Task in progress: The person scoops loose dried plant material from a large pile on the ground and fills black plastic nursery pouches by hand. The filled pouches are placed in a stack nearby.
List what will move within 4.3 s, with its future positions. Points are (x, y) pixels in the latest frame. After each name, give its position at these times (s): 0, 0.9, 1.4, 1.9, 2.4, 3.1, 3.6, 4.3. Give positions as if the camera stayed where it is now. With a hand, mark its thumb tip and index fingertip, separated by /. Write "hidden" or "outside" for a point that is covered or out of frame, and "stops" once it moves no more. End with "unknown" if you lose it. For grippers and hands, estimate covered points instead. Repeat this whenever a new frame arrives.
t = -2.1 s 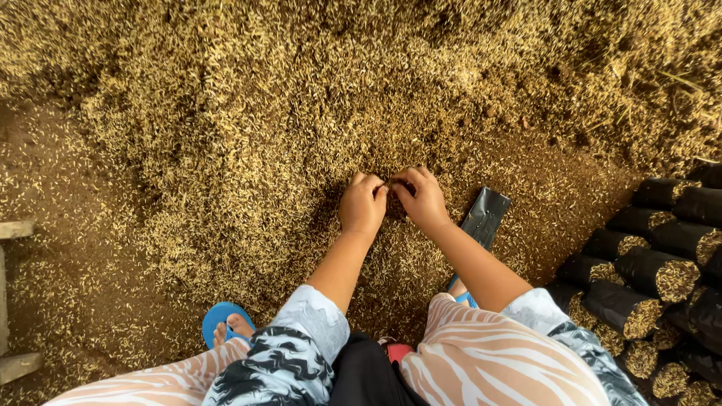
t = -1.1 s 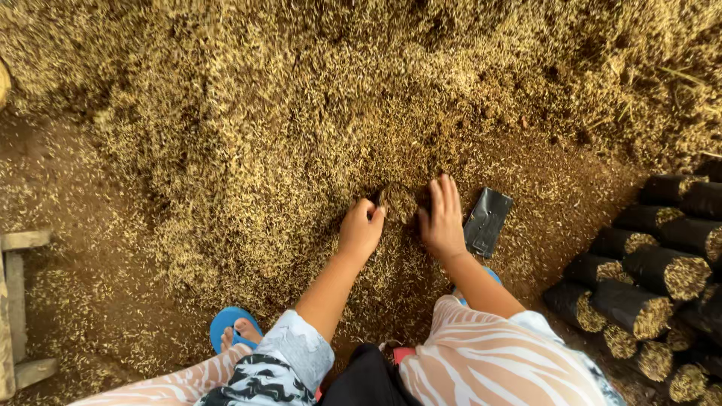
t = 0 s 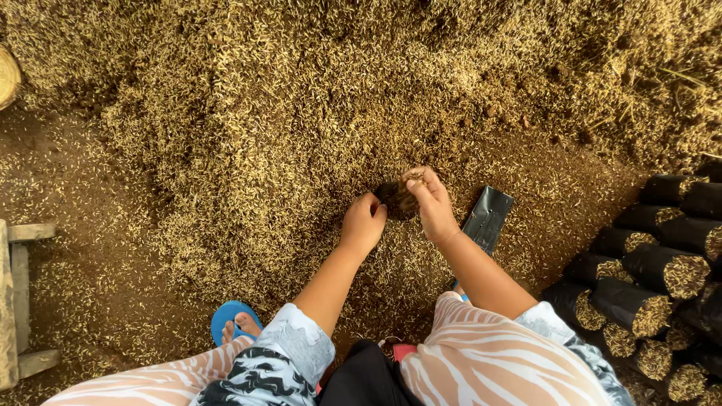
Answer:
black plastic nursery pouch: (396, 201) (394, 207) (396, 195) (400, 197) (397, 206) (394, 199) (399, 203) (585, 267)
left hand: (383, 207)/(376, 210) (381, 204)/(376, 207) (390, 193)/(384, 185) (392, 190)/(386, 184) (390, 197)/(377, 214) (389, 196)/(375, 205) (388, 193)/(381, 203) (494, 233)/(495, 231)
right hand: (409, 182)/(404, 179) (398, 248)/(396, 207) (400, 187)/(404, 179) (407, 187)/(411, 173) (402, 245)/(401, 205) (398, 230)/(396, 189) (399, 220)/(402, 177) (565, 289)/(600, 247)

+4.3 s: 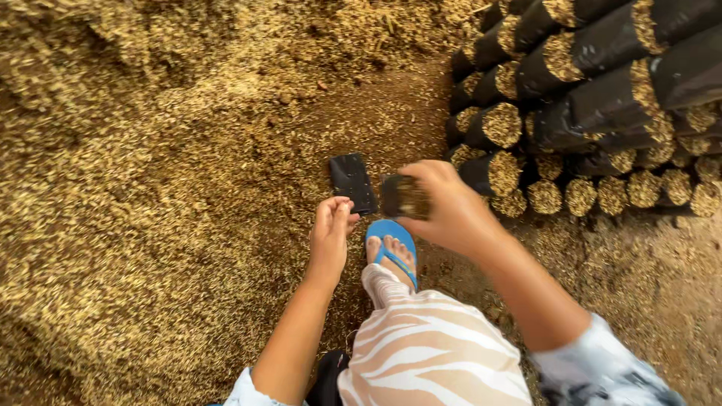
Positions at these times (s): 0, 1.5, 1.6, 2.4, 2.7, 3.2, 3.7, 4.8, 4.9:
black plastic nursery pouch: (406, 197) (543, 188) stops
black plastic nursery pouch: hidden hidden hidden (351, 186) (359, 184) (375, 165) (305, 195) (269, 220) (270, 222)
left hand: (342, 207)/(347, 201) (348, 209)/(355, 209) (343, 209)/(349, 209) (325, 217)/(328, 218) (339, 221)/(338, 194) (346, 212)/(346, 190) (296, 188)/(303, 190) (266, 221)/(262, 230) (245, 211)/(256, 231)
right hand: (406, 225)/(407, 173) (529, 190)/(566, 159) (496, 181)/(504, 160) (346, 185)/(350, 180) (363, 178)/(363, 174) (381, 160)/(379, 160) (307, 189)/(307, 184) (279, 215)/(278, 205) (279, 216)/(279, 207)

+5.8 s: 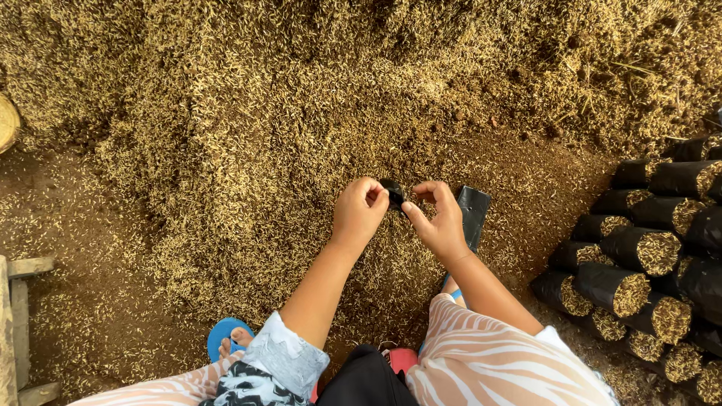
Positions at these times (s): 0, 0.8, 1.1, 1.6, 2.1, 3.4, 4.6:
black plastic nursery pouch: (393, 195) (395, 194) (400, 191) (410, 210) (390, 203) (391, 199) (399, 210)
left hand: (386, 195)/(381, 201) (378, 199)/(377, 203) (378, 205)/(375, 202) (391, 193)/(382, 181) (363, 189)/(365, 188) (365, 193)/(366, 193) (380, 191)/(372, 199)
right hand: (406, 205)/(419, 190) (414, 196)/(420, 194) (414, 201)/(424, 184) (418, 196)/(420, 183) (412, 204)/(416, 202) (409, 198)/(409, 193) (386, 237)/(380, 226)

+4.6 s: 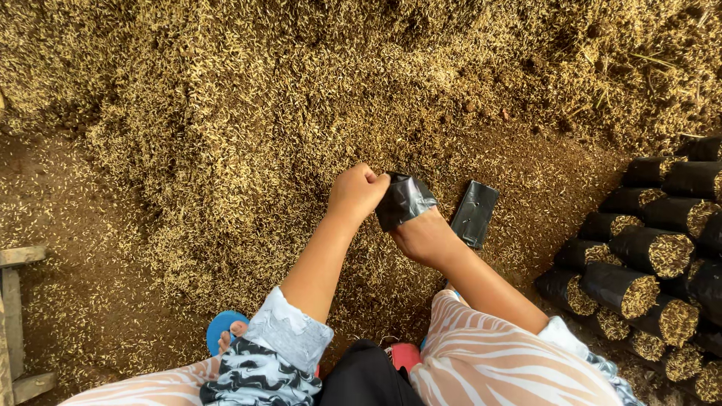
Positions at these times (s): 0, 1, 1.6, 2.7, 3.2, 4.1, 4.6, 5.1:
black plastic nursery pouch: (404, 201) (406, 184) (353, 203) (370, 202) (372, 198) stops
left hand: (385, 180)/(377, 189) (407, 195)/(386, 173) (334, 193)/(332, 194) (358, 195)/(356, 196) (355, 198)/(352, 200) (355, 198)/(350, 198) (368, 210)/(362, 216) (367, 212)/(365, 221)
right hand: (391, 229)/(384, 217) (437, 167)/(390, 175) (362, 181)/(353, 157) (379, 191)/(379, 180) (382, 185)/(389, 178) (378, 122)/(388, 84) (384, 170)/(389, 153) (388, 195)/(396, 179)

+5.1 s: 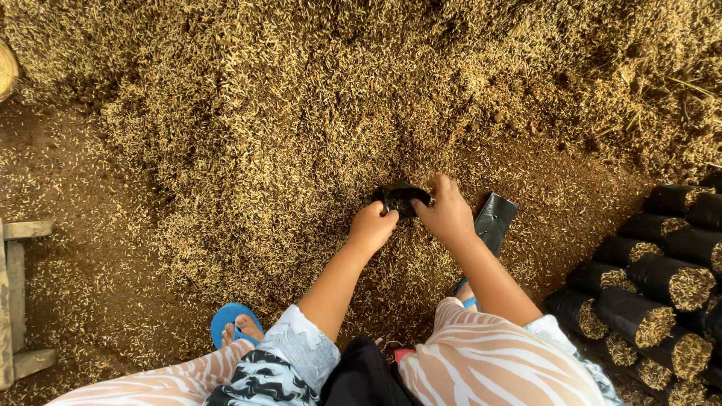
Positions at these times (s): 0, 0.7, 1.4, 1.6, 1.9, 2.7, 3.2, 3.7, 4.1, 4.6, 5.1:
left hand: (395, 215)/(391, 224) (390, 227)/(383, 229) (390, 206)/(384, 208) (387, 210)/(383, 206) (387, 208)/(382, 206) (389, 210)/(379, 207) (388, 211)/(381, 211) (390, 210)/(381, 210) (390, 210)/(381, 211) (395, 218)/(386, 218) (389, 220)/(383, 228)
right hand: (419, 201)/(429, 185) (418, 192)/(417, 155) (426, 183)/(425, 177) (410, 195)/(407, 185) (405, 233)/(397, 206) (443, 195)/(445, 178) (426, 169)/(413, 140) (420, 195)/(411, 169) (424, 191)/(419, 174) (417, 196)/(410, 191) (413, 240)/(396, 209)

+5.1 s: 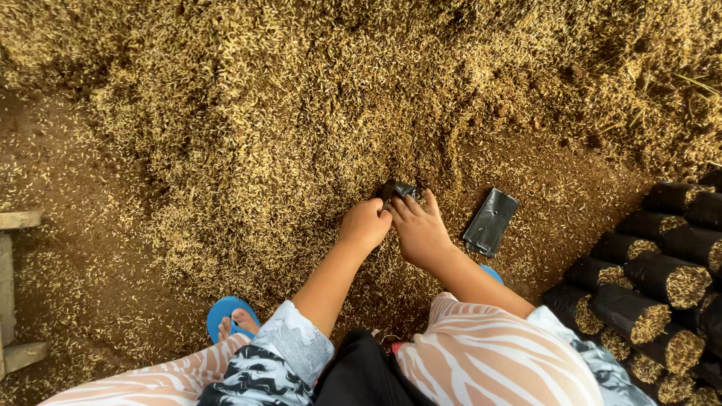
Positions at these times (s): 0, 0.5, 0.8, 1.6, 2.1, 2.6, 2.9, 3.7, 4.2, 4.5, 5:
left hand: (385, 216)/(379, 224) (388, 206)/(376, 202) (389, 202)/(383, 207) (385, 204)/(378, 209) (385, 202)/(374, 198) (391, 217)/(390, 219) (393, 221)/(391, 220) (384, 199)/(377, 201) (389, 191)/(377, 179) (390, 186)/(388, 190) (386, 206)/(368, 205)
right hand: (409, 236)/(392, 204) (422, 208)/(434, 195) (417, 199)/(424, 190) (380, 141)/(369, 112) (392, 199)/(396, 184) (414, 247)/(400, 218) (414, 246)/(402, 219) (407, 209)/(416, 202) (409, 216)/(401, 199) (406, 235)/(398, 200) (415, 202)/(427, 196)

